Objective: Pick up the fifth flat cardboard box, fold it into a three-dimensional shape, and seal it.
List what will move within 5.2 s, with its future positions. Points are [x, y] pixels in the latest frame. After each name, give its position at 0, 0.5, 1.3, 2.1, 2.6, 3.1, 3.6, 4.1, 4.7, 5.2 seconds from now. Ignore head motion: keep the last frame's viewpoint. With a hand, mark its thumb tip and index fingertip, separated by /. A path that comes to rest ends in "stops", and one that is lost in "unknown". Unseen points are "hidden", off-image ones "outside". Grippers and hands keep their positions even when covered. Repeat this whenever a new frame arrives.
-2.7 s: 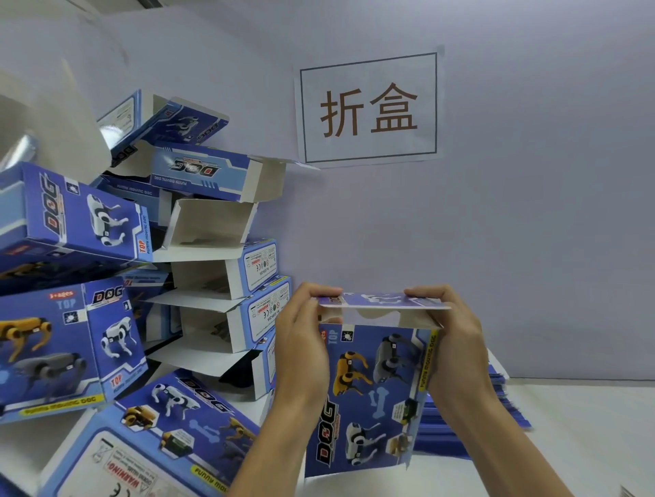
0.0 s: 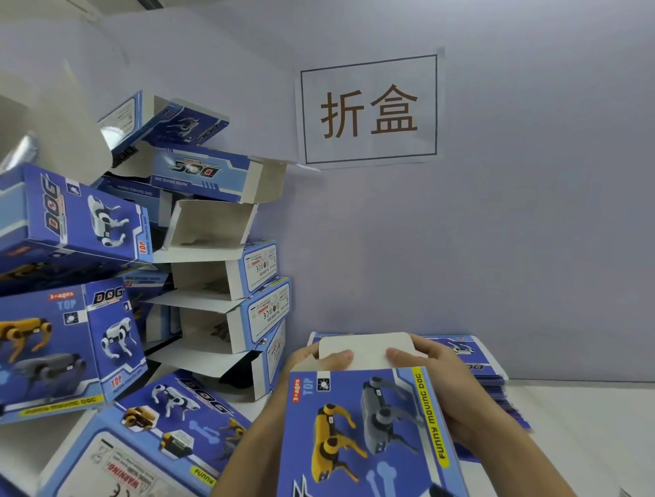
blue robot-dog cardboard box: [368, 430] [366, 432] [385, 352] [362, 376] [364, 388] [358, 385] [362, 381] [364, 382] [364, 383] [370, 386]
left hand: [347, 354]/[349, 346] [341, 366]/[349, 346] [325, 277]/[343, 262] [320, 286]/[326, 294] [321, 298]/[315, 268] [306, 299]/[333, 298] [343, 303]/[338, 289] [337, 305]/[339, 292] [339, 306]/[345, 306] [351, 307]/[356, 305]
right hand: [386, 354]/[378, 346] [384, 360]/[374, 352] [431, 283]/[440, 266] [397, 321]/[393, 284] [403, 307]/[402, 287] [394, 312]/[385, 296] [396, 311]/[391, 291] [377, 315]/[389, 299] [392, 324]/[390, 314] [396, 322]/[396, 316]

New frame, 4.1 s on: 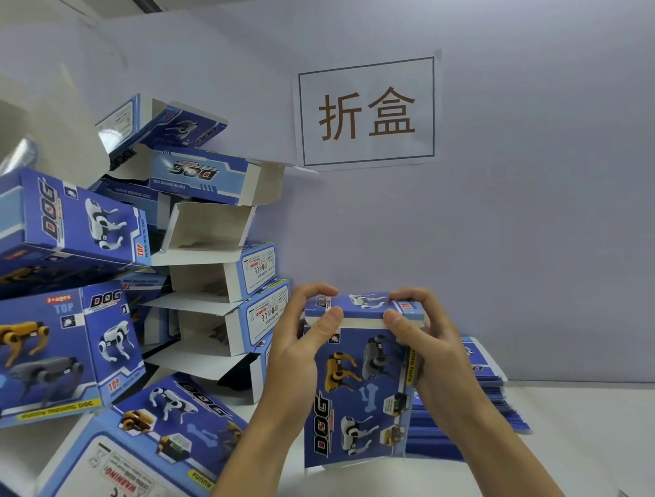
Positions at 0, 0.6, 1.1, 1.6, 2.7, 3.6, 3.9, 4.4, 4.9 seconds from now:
blue robot-dog cardboard box: [361, 384] [362, 386] [367, 389] [368, 388] [371, 386] [376, 386] [372, 386] [354, 396] [369, 397]
left hand: [335, 307]/[336, 295] [337, 308]/[343, 309] [348, 309]/[354, 307] [340, 306]/[349, 298] [351, 303]/[355, 307] [345, 316]/[364, 310] [337, 303]/[358, 302] [336, 297]/[356, 298] [344, 310]/[368, 301]
right hand: [375, 317]/[387, 301] [390, 326]/[388, 316] [394, 324]/[394, 318] [398, 320]/[393, 315] [407, 307]/[398, 301] [406, 305]/[404, 300] [418, 291]/[418, 288] [332, 334]/[350, 310] [345, 336]/[359, 332]

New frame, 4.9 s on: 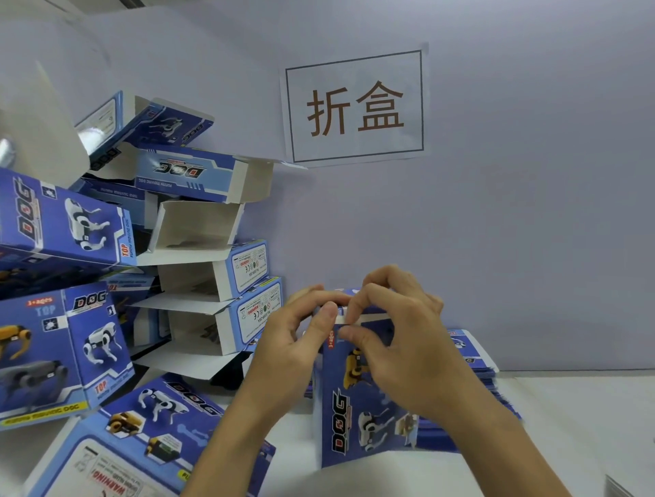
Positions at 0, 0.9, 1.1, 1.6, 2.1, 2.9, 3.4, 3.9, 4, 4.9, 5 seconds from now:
blue robot-dog cardboard box: [358, 391] [369, 393] [371, 393] [367, 395] [353, 392] [363, 394] [369, 370] [364, 376] [361, 375] [383, 290] [387, 296]
left hand: [332, 306]/[356, 296] [361, 333]/[351, 279] [369, 335]/[358, 283] [358, 326]/[344, 273] [342, 305]/[353, 285] [359, 321]/[371, 298] [329, 314]/[334, 283] [327, 316]/[336, 297] [324, 312]/[334, 296] [342, 327]/[301, 305] [362, 338]/[316, 310]
right hand: [334, 332]/[347, 327] [343, 303]/[341, 296] [355, 302]/[349, 298] [365, 306]/[347, 296] [346, 322]/[353, 305] [349, 323]/[357, 324] [381, 287]/[399, 257] [384, 310]/[389, 298] [382, 307]/[387, 291] [395, 300]/[383, 302] [409, 297]/[413, 294]

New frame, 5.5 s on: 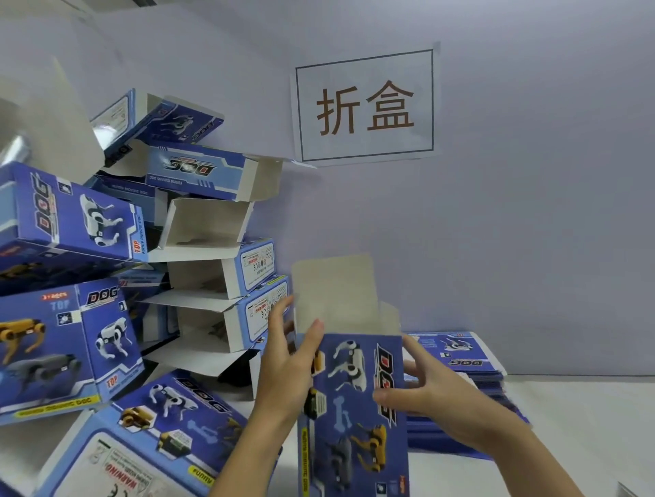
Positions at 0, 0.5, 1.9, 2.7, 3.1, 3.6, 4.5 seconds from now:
blue robot-dog cardboard box: [353, 405] [352, 420] [375, 422] [393, 423] [397, 434] [402, 435] [402, 443]
left hand: [320, 315]/[302, 289] [315, 315]/[311, 327] [306, 343]/[309, 354] [331, 341]/[338, 343] [342, 351]/[342, 339] [348, 344]/[349, 342] [353, 299]/[348, 293]
right hand: [369, 392]/[371, 331] [397, 336]/[401, 359] [406, 332]/[403, 339] [419, 333]/[407, 318] [408, 317]/[401, 330] [418, 325]/[415, 344] [412, 308]/[401, 301]

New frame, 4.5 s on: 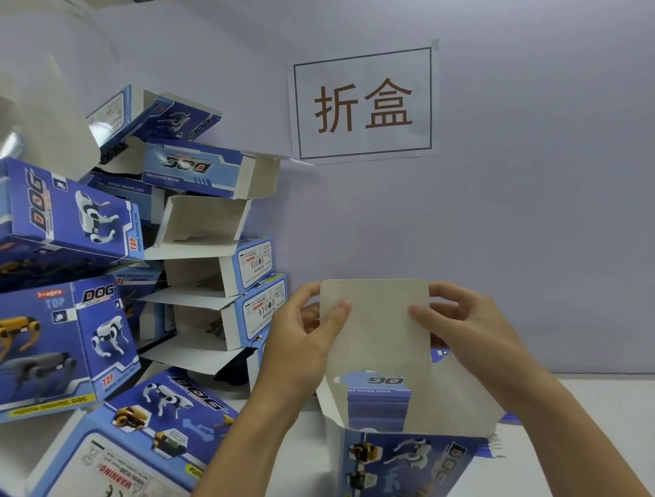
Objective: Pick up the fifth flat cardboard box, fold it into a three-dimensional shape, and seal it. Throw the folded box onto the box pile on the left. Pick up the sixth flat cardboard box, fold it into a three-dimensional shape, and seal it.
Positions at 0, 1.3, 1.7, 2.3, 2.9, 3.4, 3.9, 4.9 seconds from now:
blue robot-dog cardboard box: [399, 441] [408, 431] [428, 394] [393, 220] [43, 83] hidden hidden hidden
blue robot-dog cardboard box: hidden [398, 355] [398, 355] [398, 355] [398, 355] [387, 360] [384, 358] [390, 295]
left hand: [351, 297]/[346, 290] [343, 309]/[331, 284] [366, 439]/[367, 332] [340, 219]/[344, 205] [375, 391]/[352, 354] [351, 384]/[352, 364] [374, 384]/[377, 375] [373, 335]/[340, 297]
right hand: [410, 306]/[399, 298] [442, 289]/[440, 277] [504, 282]/[494, 284] [427, 376]/[412, 379] [439, 388]/[421, 382] [441, 387]/[427, 378] [430, 351]/[419, 354] [442, 302]/[447, 276]

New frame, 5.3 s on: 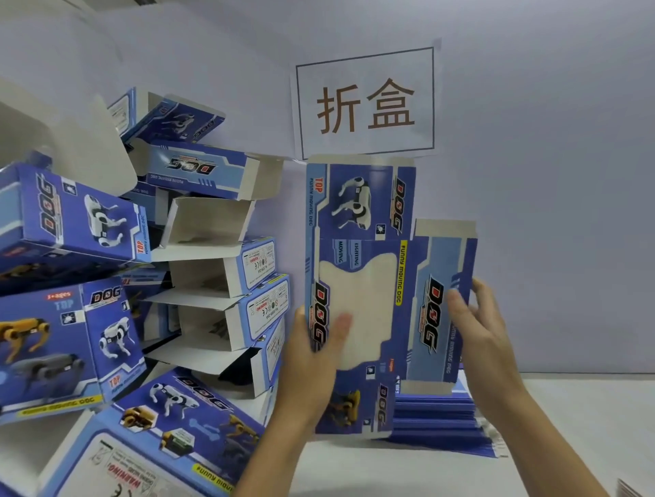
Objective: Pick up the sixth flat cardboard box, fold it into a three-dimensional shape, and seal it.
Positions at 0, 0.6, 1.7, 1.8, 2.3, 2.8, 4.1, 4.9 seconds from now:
blue robot-dog cardboard box: [384, 299] [391, 294] [374, 328] [373, 328] [346, 333] [375, 321] [377, 346] [394, 372]
left hand: [352, 315]/[334, 294] [343, 314]/[344, 299] [387, 343]/[345, 297] [387, 343]/[348, 293] [348, 347]/[309, 311] [357, 375]/[357, 296] [355, 304]/[338, 288] [389, 322]/[355, 291]
right hand: [447, 287]/[447, 274] [452, 292]/[443, 279] [388, 353]/[363, 311] [376, 350]/[356, 318] [364, 357]/[334, 315] [411, 381]/[389, 327] [388, 330]/[373, 319] [413, 297]/[415, 279]

